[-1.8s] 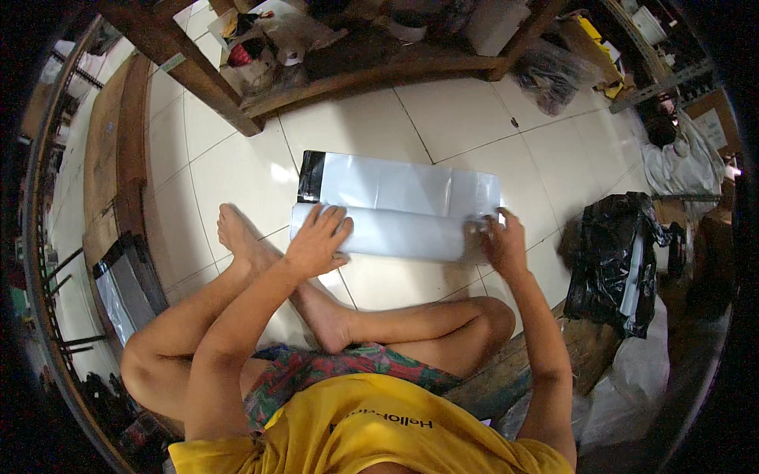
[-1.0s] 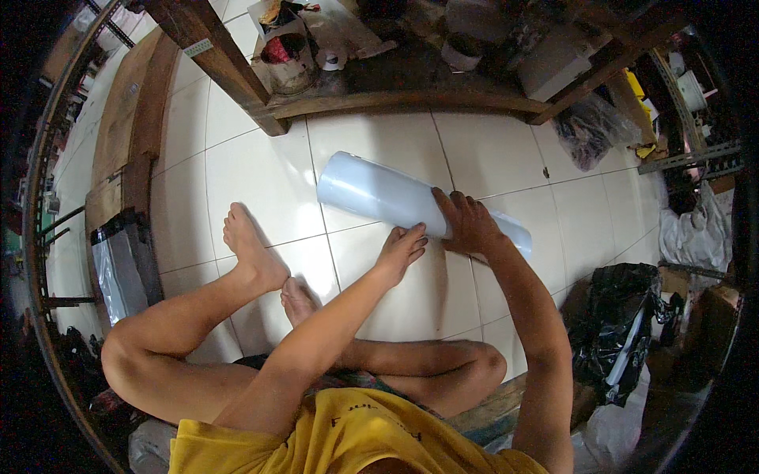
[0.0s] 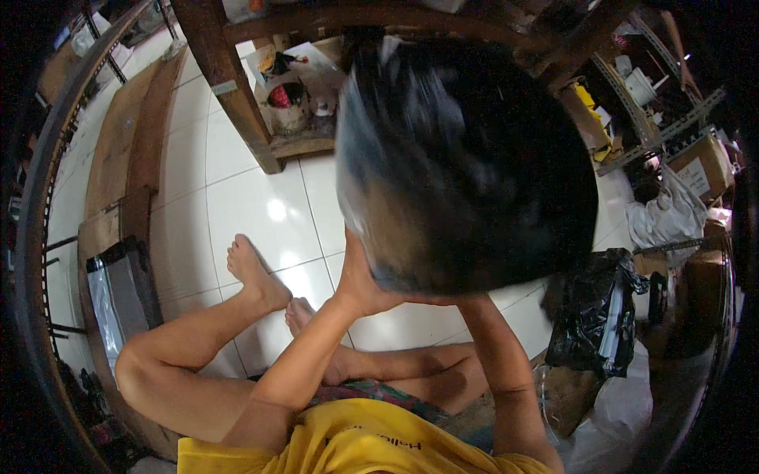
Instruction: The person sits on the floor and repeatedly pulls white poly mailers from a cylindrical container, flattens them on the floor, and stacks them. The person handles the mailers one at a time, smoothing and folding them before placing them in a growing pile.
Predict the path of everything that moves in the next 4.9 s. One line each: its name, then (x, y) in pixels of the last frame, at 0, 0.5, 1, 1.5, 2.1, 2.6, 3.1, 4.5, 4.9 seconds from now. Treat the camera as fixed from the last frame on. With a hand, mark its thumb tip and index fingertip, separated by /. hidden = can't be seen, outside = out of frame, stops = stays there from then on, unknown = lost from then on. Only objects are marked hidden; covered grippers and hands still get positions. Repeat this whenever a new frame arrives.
stack of white poly mailers: (433, 207) (432, 240) (449, 246) (445, 238) (431, 251) (435, 250) (441, 255) (444, 232) (454, 240)
left hand: (414, 289)/(381, 215) (389, 305)/(380, 235) (399, 288)/(385, 238) (409, 291)/(378, 235) (408, 295)/(364, 251) (399, 294)/(379, 243) (415, 299)/(376, 247) stops
right hand: (393, 299)/(392, 239) (392, 310)/(397, 260) (395, 294)/(402, 260) (399, 303)/(410, 263) (409, 156)/(429, 95) (413, 143)/(430, 80) (432, 147)/(445, 83) (409, 89)/(426, 46) (499, 132)/(519, 76)

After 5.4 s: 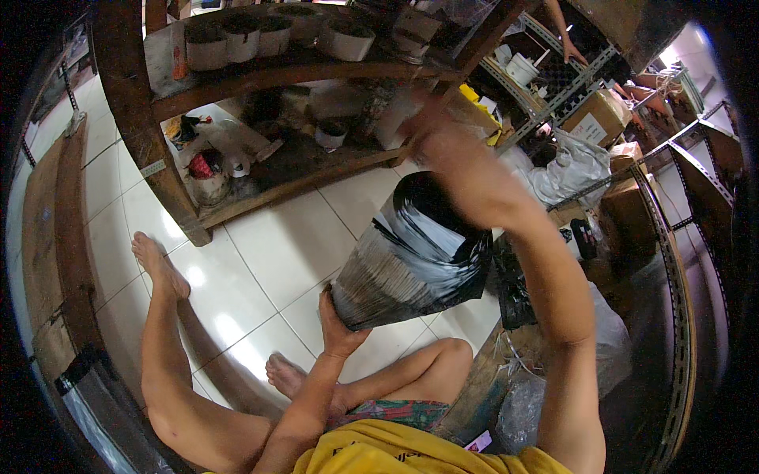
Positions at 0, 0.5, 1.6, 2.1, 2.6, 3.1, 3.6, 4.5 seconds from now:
right hand: (402, 154)/(399, 114) (635, 156)/(558, 81) (366, 178)/(365, 149) (442, 224)/(433, 127) (422, 181)/(408, 136) (450, 234)/(431, 191) (459, 199)/(456, 169) (457, 200)/(458, 183)

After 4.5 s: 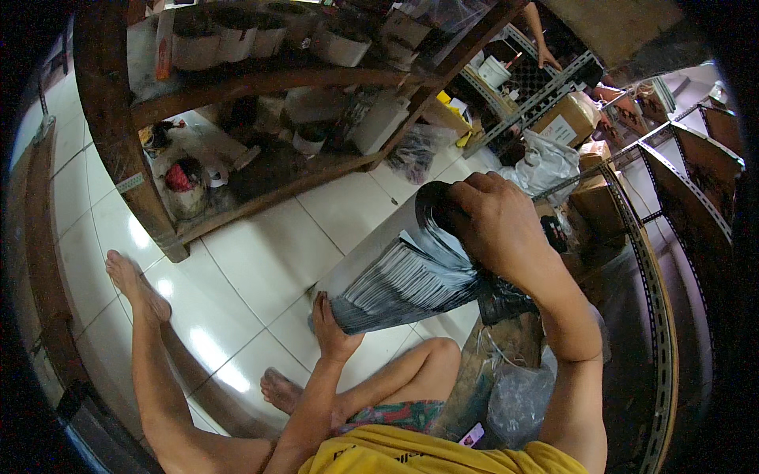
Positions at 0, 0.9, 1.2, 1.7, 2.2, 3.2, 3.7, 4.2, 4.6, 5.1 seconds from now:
stack of white poly mailers: (391, 267) (392, 268) (393, 261) (390, 262) (388, 264) (391, 262) (392, 261) (392, 256) (390, 256) (375, 251)
right hand: (455, 212)/(455, 196) (453, 229)/(441, 169) (447, 229)/(438, 172) (444, 233)/(438, 174) (456, 230)/(444, 172) (443, 178)/(432, 158) (390, 179)/(378, 152) (440, 178)/(429, 135) (437, 187)/(415, 146) (456, 222)/(445, 182)

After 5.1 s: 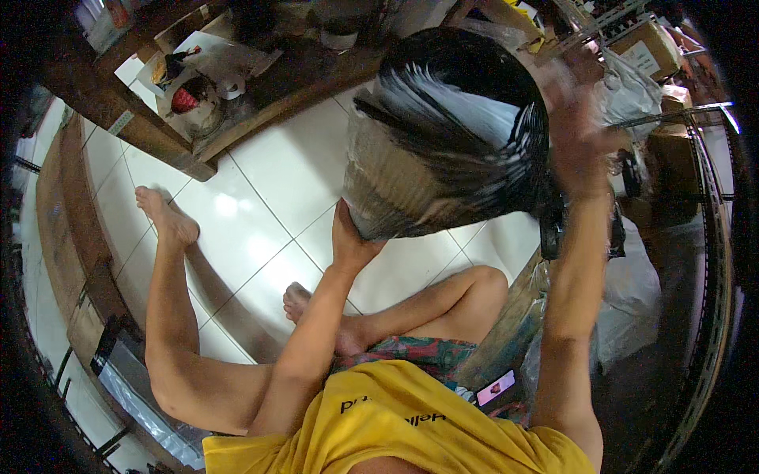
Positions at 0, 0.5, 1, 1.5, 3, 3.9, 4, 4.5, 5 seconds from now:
stack of white poly mailers: (421, 154) (373, 179) (392, 201) (387, 201) (390, 190) (388, 200) stops
left hand: (390, 232)/(354, 193) (372, 223)/(345, 187) (410, 233)/(392, 201) (389, 239)/(387, 224) (345, 228)/(331, 223) (335, 219)/(327, 221) (340, 238)/(330, 240) (352, 251)/(339, 256) (348, 138)/(336, 127)
right hand: (512, 120)/(501, 71) (391, 180)/(376, 180) (408, 200)/(410, 203) (407, 221)/(407, 220) (450, 184)/(457, 181) (459, 192)/(463, 192) (462, 205)/(468, 206) (459, 221)/(464, 220) (442, 268)/(441, 275)

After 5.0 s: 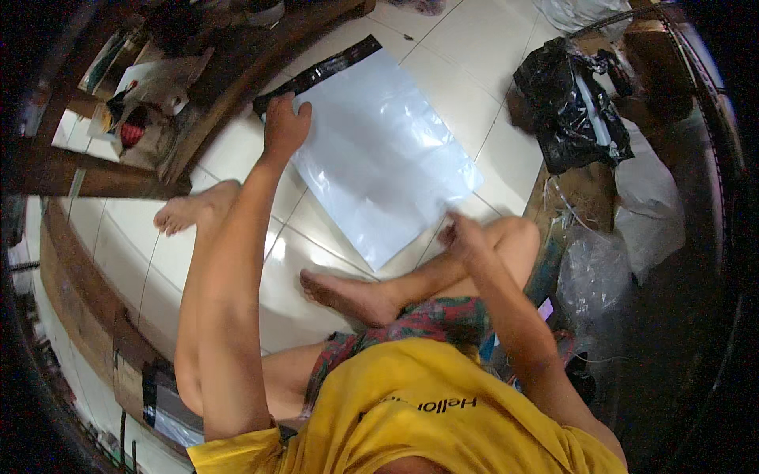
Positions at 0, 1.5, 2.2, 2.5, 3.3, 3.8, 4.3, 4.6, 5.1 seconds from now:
left hand: (307, 107)/(292, 99) (304, 70)/(292, 60) (268, 178)/(265, 177) (335, 209)/(329, 212) (390, 233)/(373, 195) (395, 255)/(394, 225) (395, 258)/(394, 226) (394, 257)/(388, 221) (396, 257)/(392, 220)
right hand: (448, 210)/(449, 218) (403, 229)/(403, 237) (445, 140)/(457, 138) (438, 143)/(443, 143) (418, 184)/(404, 169) (382, 218)/(377, 187) (399, 228)/(394, 192) (432, 196)/(436, 162) (413, 181)/(430, 149)

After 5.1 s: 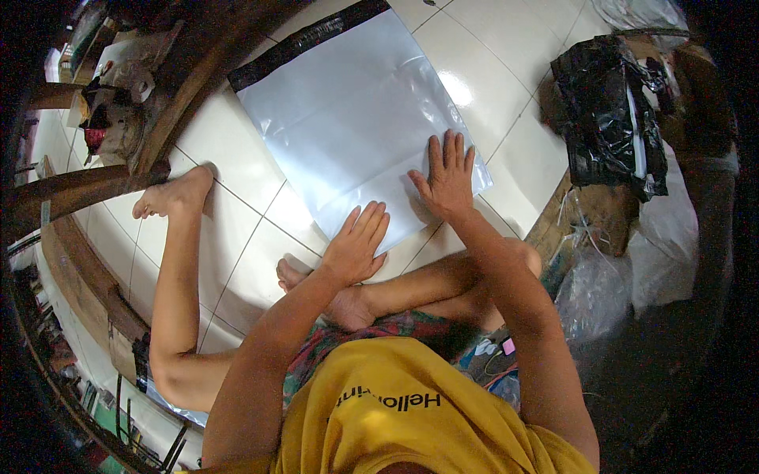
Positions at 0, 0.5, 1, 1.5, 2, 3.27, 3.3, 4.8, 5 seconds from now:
left hand: (384, 256)/(384, 215) (380, 264)/(373, 222) (447, 175)/(455, 138) (397, 68)/(405, 36) (402, 64)/(405, 34) (349, 168)/(354, 126) (340, 156)/(344, 115) (391, 260)/(391, 218) (389, 260)/(390, 218)
right hand: (413, 173)/(437, 137) (405, 185)/(422, 144) (404, 191)/(419, 148) (407, 193)/(423, 152) (367, 217)/(386, 172) (372, 223)/(389, 176) (372, 223)/(390, 177) (296, 162)/(287, 154) (269, 114)/(260, 106)

